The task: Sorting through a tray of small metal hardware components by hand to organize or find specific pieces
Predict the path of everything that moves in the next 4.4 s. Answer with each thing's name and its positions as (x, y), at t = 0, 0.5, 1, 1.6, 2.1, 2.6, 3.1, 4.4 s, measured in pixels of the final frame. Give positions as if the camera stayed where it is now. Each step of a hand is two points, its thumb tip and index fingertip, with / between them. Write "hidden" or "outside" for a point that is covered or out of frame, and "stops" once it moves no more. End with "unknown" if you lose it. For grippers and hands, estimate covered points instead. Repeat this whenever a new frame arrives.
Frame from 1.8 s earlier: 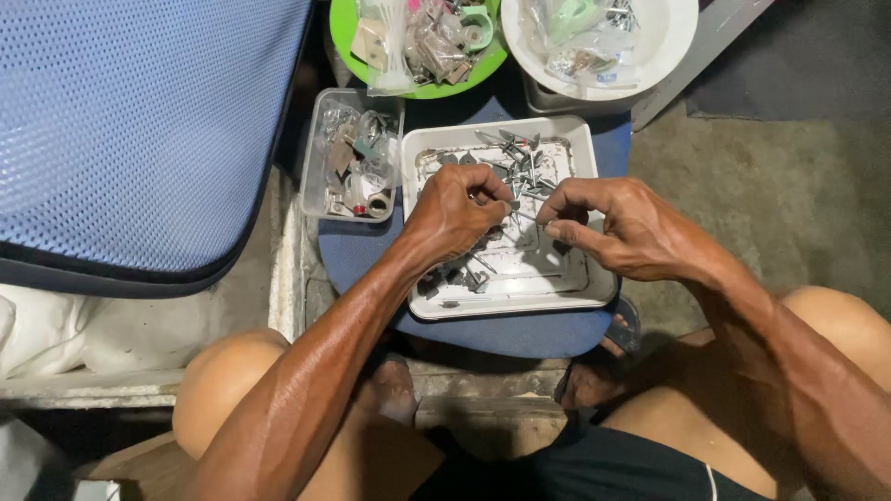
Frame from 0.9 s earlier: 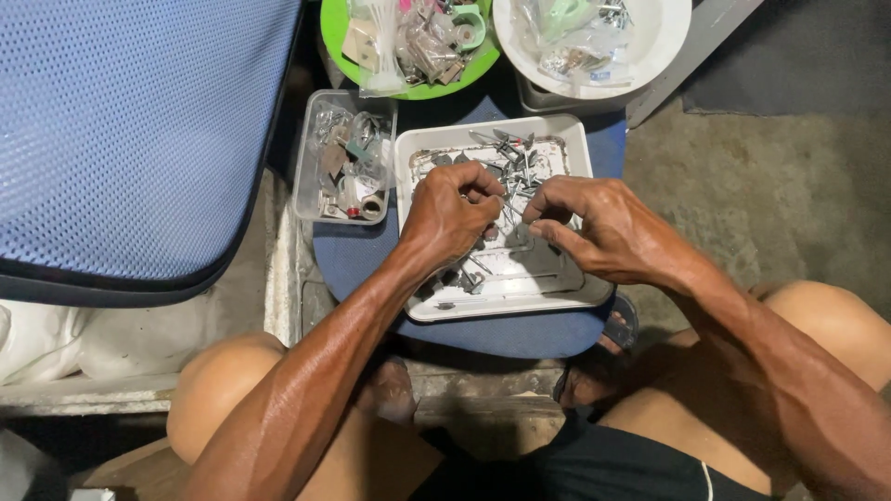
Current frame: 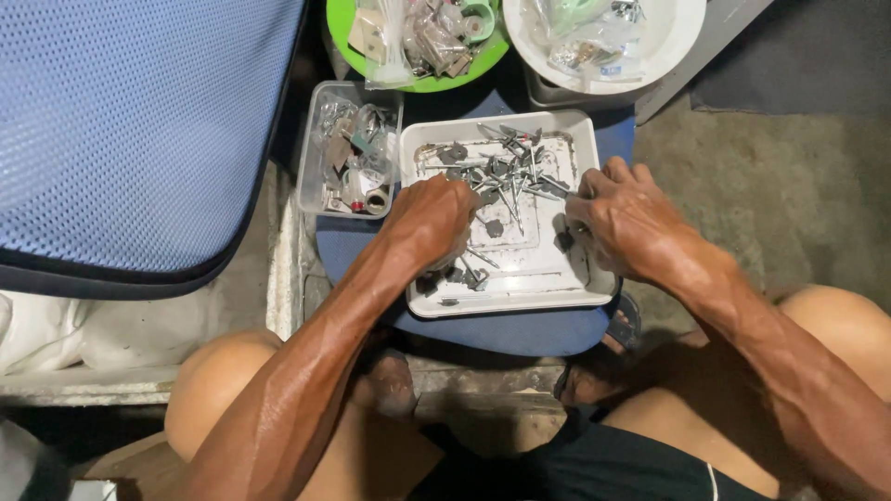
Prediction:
silver roofing nail: hidden hidden (545, 202) (526, 205) hidden hidden hidden hidden
silver roofing nail: hidden hidden hidden hidden hidden hidden (557, 186) (526, 183)
left hand: (458, 224)/(464, 236) (488, 235)/(491, 228) (490, 186)/(495, 180) (501, 199)/(510, 188) (486, 170)/(495, 166) (466, 204)/(478, 201) (481, 197)/(482, 194) (514, 178)/(520, 173)
right hand: (602, 243)/(583, 228) (558, 219)/(557, 215) (553, 209)/(547, 201) (544, 213)/(534, 206) (566, 164)/(573, 154) (555, 211)/(546, 194) (547, 202)/(546, 196) (526, 181)/(512, 159)

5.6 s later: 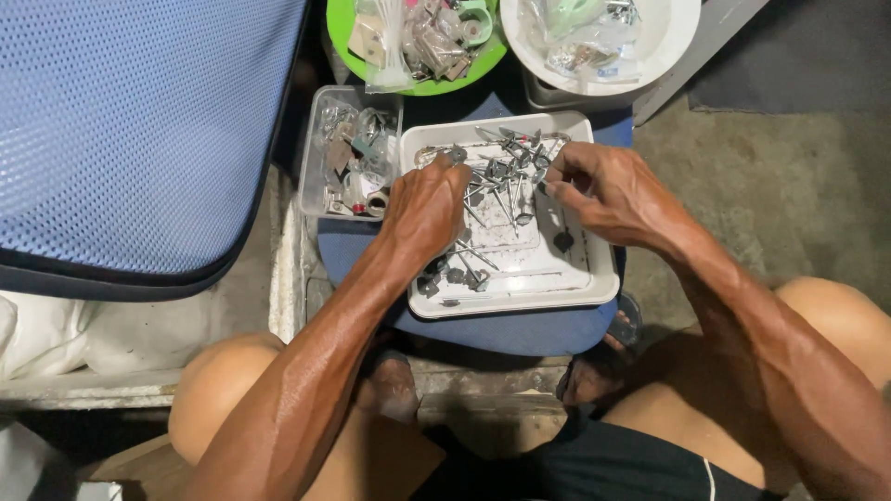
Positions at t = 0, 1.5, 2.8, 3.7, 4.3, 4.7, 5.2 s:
left hand: (449, 201)/(460, 197) (529, 181)/(526, 170) (489, 179)/(490, 168) (526, 177)/(525, 172) (518, 171)/(521, 173) stops
right hand: (559, 188)/(556, 192) (566, 151)/(574, 129) (547, 197)/(545, 194) (536, 180)/(544, 165) (531, 171)/(532, 162) (538, 184)/(539, 169) (534, 180)/(542, 167)

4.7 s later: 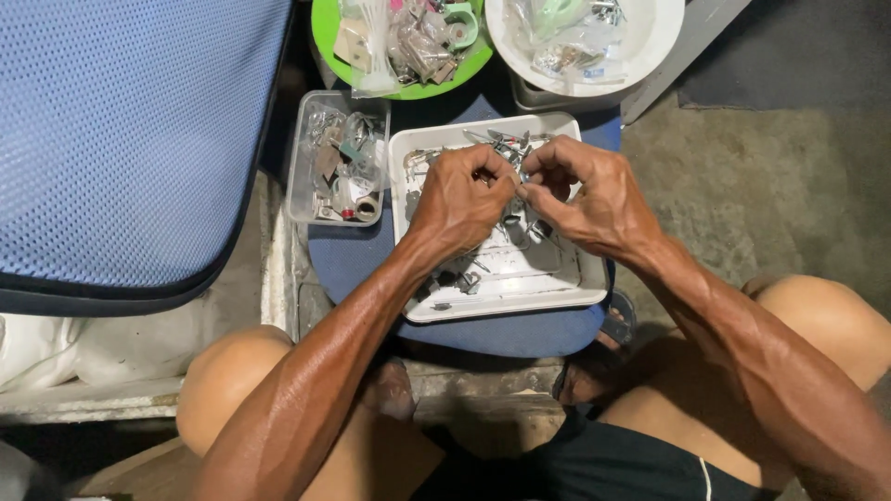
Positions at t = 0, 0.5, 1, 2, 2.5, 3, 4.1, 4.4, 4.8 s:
silver roofing nail: hidden hidden hidden (531, 217) (543, 180) (534, 171) (530, 182) hidden hidden
left hand: (507, 177)/(514, 178) (503, 179)/(514, 179) (510, 191)/(519, 192) (483, 170)/(492, 158) (507, 178)/(518, 175) (502, 179)/(504, 186) (534, 188)/(520, 185) (497, 178)/(490, 179) (482, 143)/(485, 138)
right hand: (527, 187)/(527, 171) (523, 183)/(530, 169) (521, 207)/(538, 188) (547, 223)/(538, 218) (545, 186)/(533, 168) (547, 184)/(543, 165) (539, 183)/(545, 179) (574, 166)/(578, 167) (552, 199)/(542, 198)

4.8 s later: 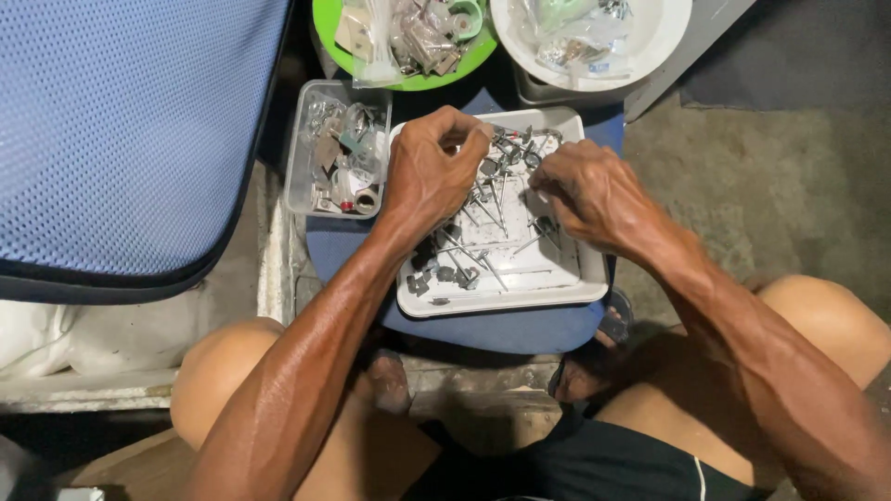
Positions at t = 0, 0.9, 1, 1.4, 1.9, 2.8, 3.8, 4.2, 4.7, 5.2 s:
silver roofing nail: hidden (509, 174) (513, 160) (526, 141) (525, 153) (529, 148) hidden hidden hidden hidden
silver roofing nail: hidden hidden hidden hidden hidden hidden hidden (504, 177) (523, 155) (513, 175)
left hand: (485, 136)/(488, 131) (479, 154)/(486, 144) (490, 158)/(496, 143) (501, 156)/(507, 142) (512, 160)/(516, 141) (520, 150)/(526, 147) (467, 148)/(473, 151) (475, 159)/(490, 133) (492, 158)/(502, 161) (497, 175)/(504, 172)
right hand: (554, 194)/(544, 193) (520, 178)/(520, 178) (525, 168)/(522, 167) (537, 140)/(550, 120) (530, 150)/(530, 155) (537, 144)/(537, 153) (521, 179)/(509, 155) (521, 179)/(519, 174) (540, 168)/(534, 146) (521, 183)/(515, 168)

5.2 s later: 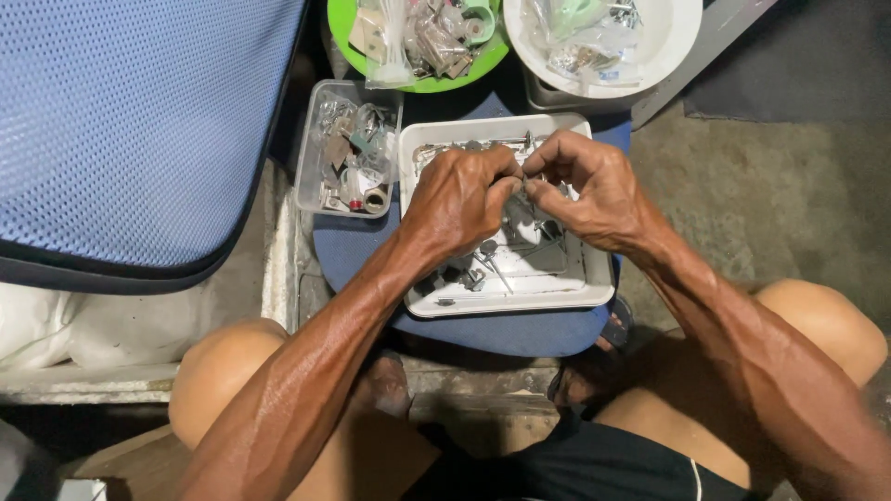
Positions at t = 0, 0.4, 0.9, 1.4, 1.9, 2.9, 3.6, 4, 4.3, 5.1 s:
silver roofing nail: (523, 180) (531, 160) hidden hidden hidden hidden hidden hidden hidden hidden
silver roofing nail: hidden hidden hidden hidden hidden hidden hidden (533, 174) (558, 161) hidden
left hand: (507, 179)/(514, 177) (530, 165)/(531, 151) (502, 167)/(493, 166) (499, 170)/(503, 171) (511, 169)/(521, 171) (536, 175)/(534, 165) (499, 160)/(501, 159) (508, 175)/(519, 173) (520, 168)/(529, 169) (507, 177)/(503, 167)
right hand: (531, 188)/(525, 173) (532, 160)/(535, 157) (553, 206)/(557, 203) (547, 186)/(547, 168) (561, 167)/(552, 142) (538, 174)/(546, 172) (540, 191)/(524, 173) (549, 173)/(548, 172) (561, 174)/(566, 145) (568, 169)/(574, 161)

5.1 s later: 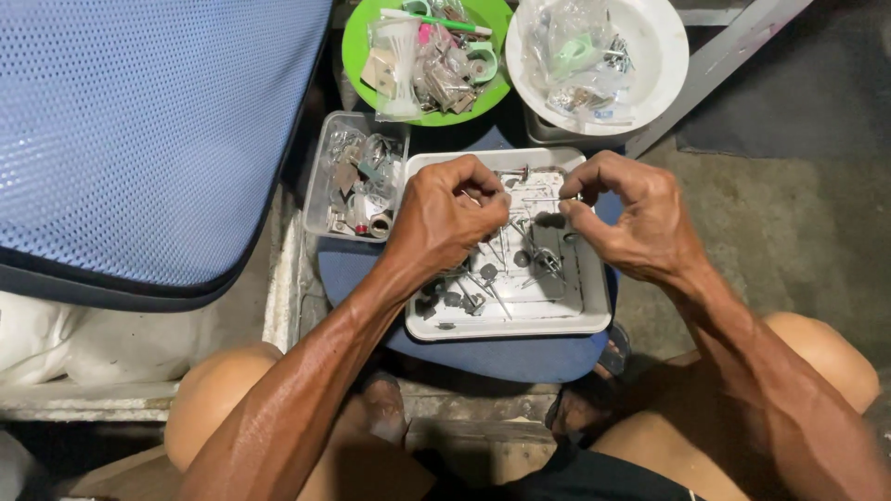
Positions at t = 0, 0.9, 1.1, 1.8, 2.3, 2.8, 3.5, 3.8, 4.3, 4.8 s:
silver roofing nail: hidden hidden hidden hidden hidden hidden (489, 297) (552, 242) (568, 219) (534, 213)
left hand: (507, 206)/(503, 196) (466, 163)/(477, 161) (469, 168)/(481, 166) (505, 194)/(515, 196) (526, 212)/(530, 200) (481, 171)/(480, 159) (465, 201)/(474, 200) (483, 197)/(482, 195) (500, 183)/(502, 185) (511, 199)/(520, 198)
right hand: (564, 200)/(570, 193) (508, 193)/(495, 179) (507, 193)/(505, 181) (537, 207)/(541, 190) (535, 190)/(536, 190) (512, 250)/(508, 254) (499, 284)/(510, 291) (561, 247)/(545, 244) (576, 221)/(564, 211) (542, 220)/(530, 213)

